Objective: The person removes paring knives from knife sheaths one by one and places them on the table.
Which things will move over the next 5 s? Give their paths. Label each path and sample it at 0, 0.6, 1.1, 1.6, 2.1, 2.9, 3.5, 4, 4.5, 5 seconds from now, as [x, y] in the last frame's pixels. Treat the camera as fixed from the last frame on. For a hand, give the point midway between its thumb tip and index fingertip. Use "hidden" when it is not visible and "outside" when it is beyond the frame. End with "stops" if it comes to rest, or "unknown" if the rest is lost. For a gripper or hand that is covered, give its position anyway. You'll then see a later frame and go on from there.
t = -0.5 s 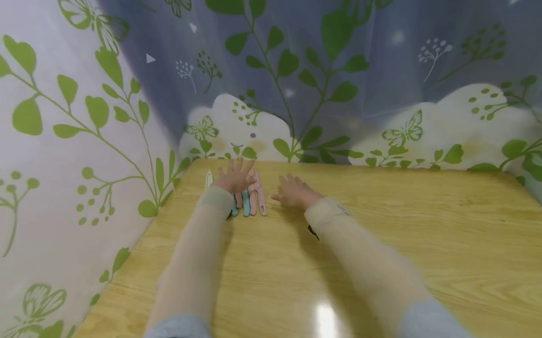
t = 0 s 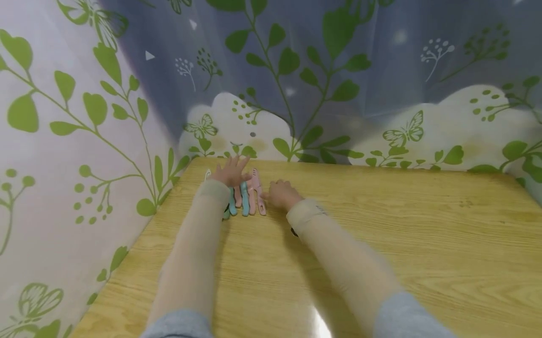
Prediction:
light pink paring knife: [261, 199] [263, 190] [269, 189] [276, 187] [301, 183] [350, 195] [359, 213] [358, 219] stops
light pink knife sheath: [257, 180] [259, 181] [264, 182] [270, 183] [290, 181] [336, 196] [344, 214] [343, 221] stops
left hand: [252, 166] [259, 170] [265, 189] unknown
right hand: [267, 188] [269, 198] [272, 197] [280, 195] [300, 185] [347, 198] [360, 218] [357, 223] [361, 224] [362, 224]

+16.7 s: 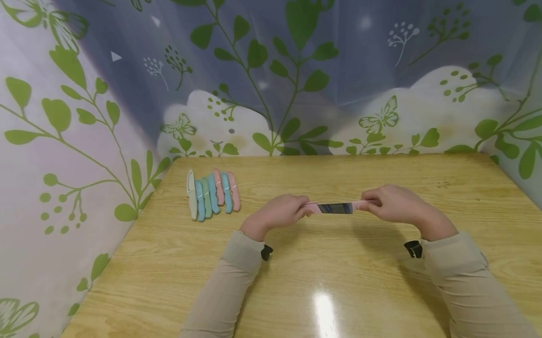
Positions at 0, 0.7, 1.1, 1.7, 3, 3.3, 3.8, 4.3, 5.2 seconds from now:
light pink paring knife: [353, 207] [354, 206] [355, 206] [357, 205] [368, 195] [373, 185] [359, 184] [348, 178] [325, 184]
light pink knife sheath: [312, 207] [310, 207] [310, 206] [309, 205] [302, 198] [297, 191] [296, 186] [298, 181] [294, 189]
left hand: [307, 211] [307, 210] [306, 209] [305, 209] [299, 202] [294, 196] [298, 190] [302, 182] [295, 183]
right hand: [356, 208] [357, 208] [358, 207] [359, 206] [370, 198] [373, 189] [362, 189] [350, 183] [325, 193]

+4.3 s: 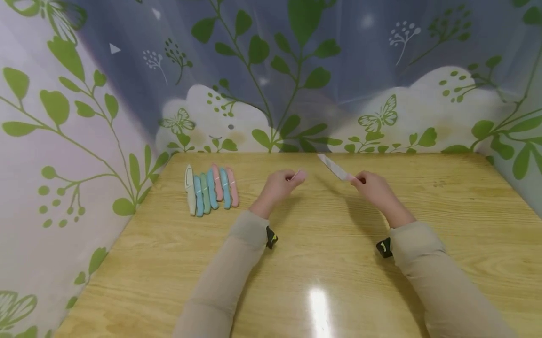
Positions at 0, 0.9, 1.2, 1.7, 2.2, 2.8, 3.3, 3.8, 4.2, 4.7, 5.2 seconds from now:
light pink paring knife: [346, 176] [324, 182] [320, 186] stops
light pink knife sheath: [297, 178] [293, 186] stops
salmon pink sheathed paring knife: [233, 187] [233, 187] [233, 187] [233, 187] [233, 187] [233, 187] [233, 187] [233, 187] [233, 187] [236, 172] [238, 171]
left hand: [301, 179] [293, 180] [293, 181] [291, 182] [292, 183] [288, 183] [267, 168] [251, 173] [248, 177] [245, 187] [242, 184]
right hand: [348, 181] [324, 190] [319, 194] stops

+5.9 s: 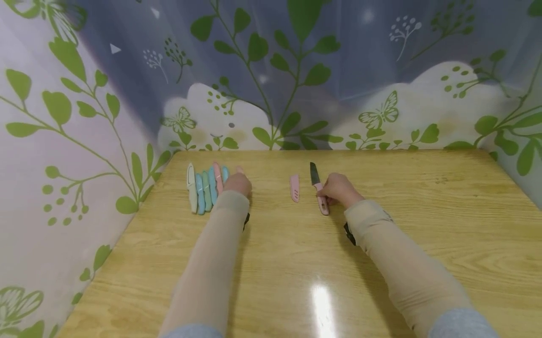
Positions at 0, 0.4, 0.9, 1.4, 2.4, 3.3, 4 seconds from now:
salmon pink sheathed paring knife: [239, 171] [245, 172] [256, 169] [295, 176] [321, 195] [321, 200] [320, 203]
left hand: [244, 174] [244, 183] [255, 176] [290, 179] [319, 197] [318, 202] [316, 205]
right hand: [318, 196] [323, 186] [329, 172] [330, 179] [321, 197] [322, 202] [323, 202]

